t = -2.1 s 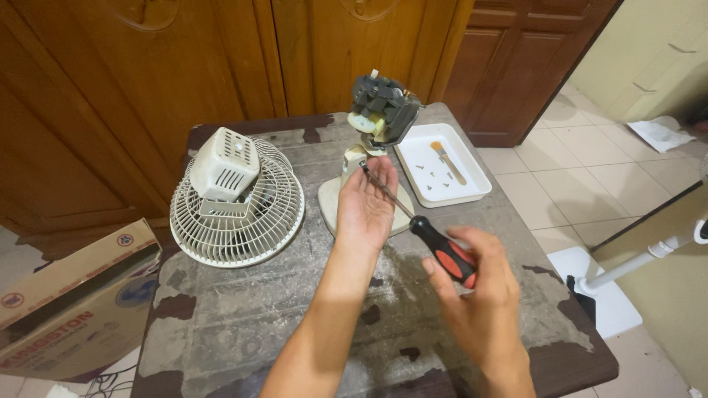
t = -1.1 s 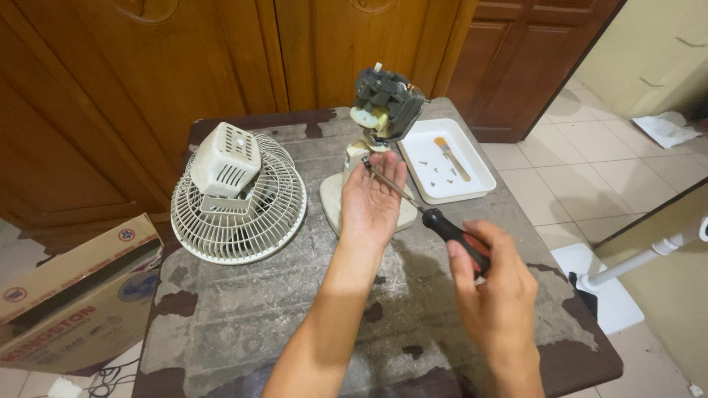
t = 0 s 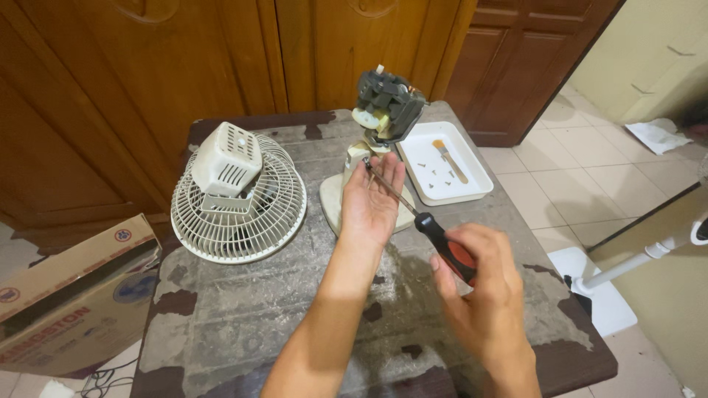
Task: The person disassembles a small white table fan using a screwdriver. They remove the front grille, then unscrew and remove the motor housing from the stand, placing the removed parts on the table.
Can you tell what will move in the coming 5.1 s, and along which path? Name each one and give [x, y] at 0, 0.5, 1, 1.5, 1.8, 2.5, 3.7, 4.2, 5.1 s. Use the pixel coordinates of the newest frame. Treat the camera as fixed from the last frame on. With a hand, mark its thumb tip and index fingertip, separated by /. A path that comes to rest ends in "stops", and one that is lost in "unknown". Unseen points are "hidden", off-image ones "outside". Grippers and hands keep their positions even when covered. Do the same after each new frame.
screwdriver with black and red handle: [430, 228] [429, 233] [420, 239] [431, 236] [426, 236] [426, 244] [427, 239] stops
right hand: [442, 259]/[460, 230] [437, 267]/[465, 236] [429, 277]/[453, 256] [443, 276]/[466, 258] [439, 274]/[455, 257] [440, 277]/[464, 256] [433, 279]/[455, 266] [454, 275]/[474, 256] [442, 273]/[466, 248]

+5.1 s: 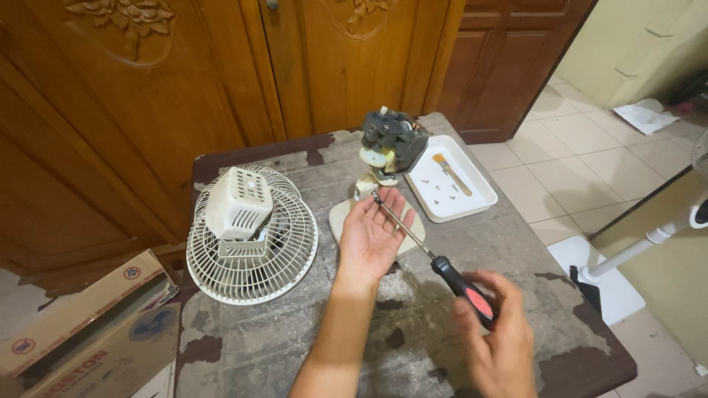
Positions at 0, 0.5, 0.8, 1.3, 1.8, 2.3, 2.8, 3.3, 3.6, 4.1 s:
right hand: [460, 302]/[481, 276] [454, 304]/[476, 283] [465, 295]/[493, 274] [455, 307]/[469, 293] [459, 303]/[480, 284] [459, 302]/[480, 281] [444, 309]/[468, 295] [446, 309]/[471, 292] [458, 302]/[477, 279] [452, 305]/[469, 290]

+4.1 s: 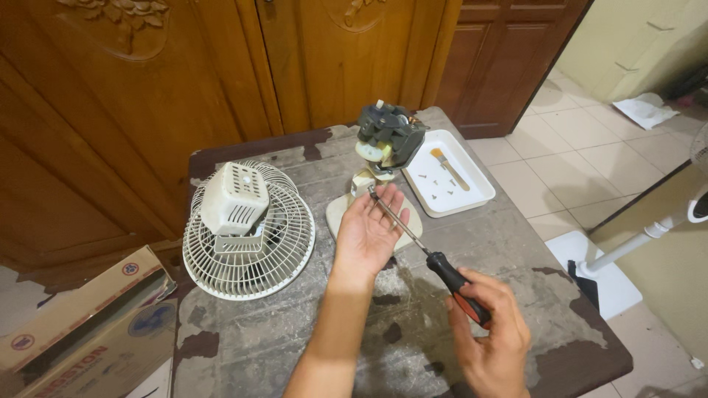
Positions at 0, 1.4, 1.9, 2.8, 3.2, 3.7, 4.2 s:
right hand: [450, 301]/[467, 287] [458, 294]/[482, 280] [461, 299]/[473, 285] [452, 300]/[476, 280] [459, 297]/[481, 277] [450, 301]/[465, 281] [450, 298]/[472, 277]

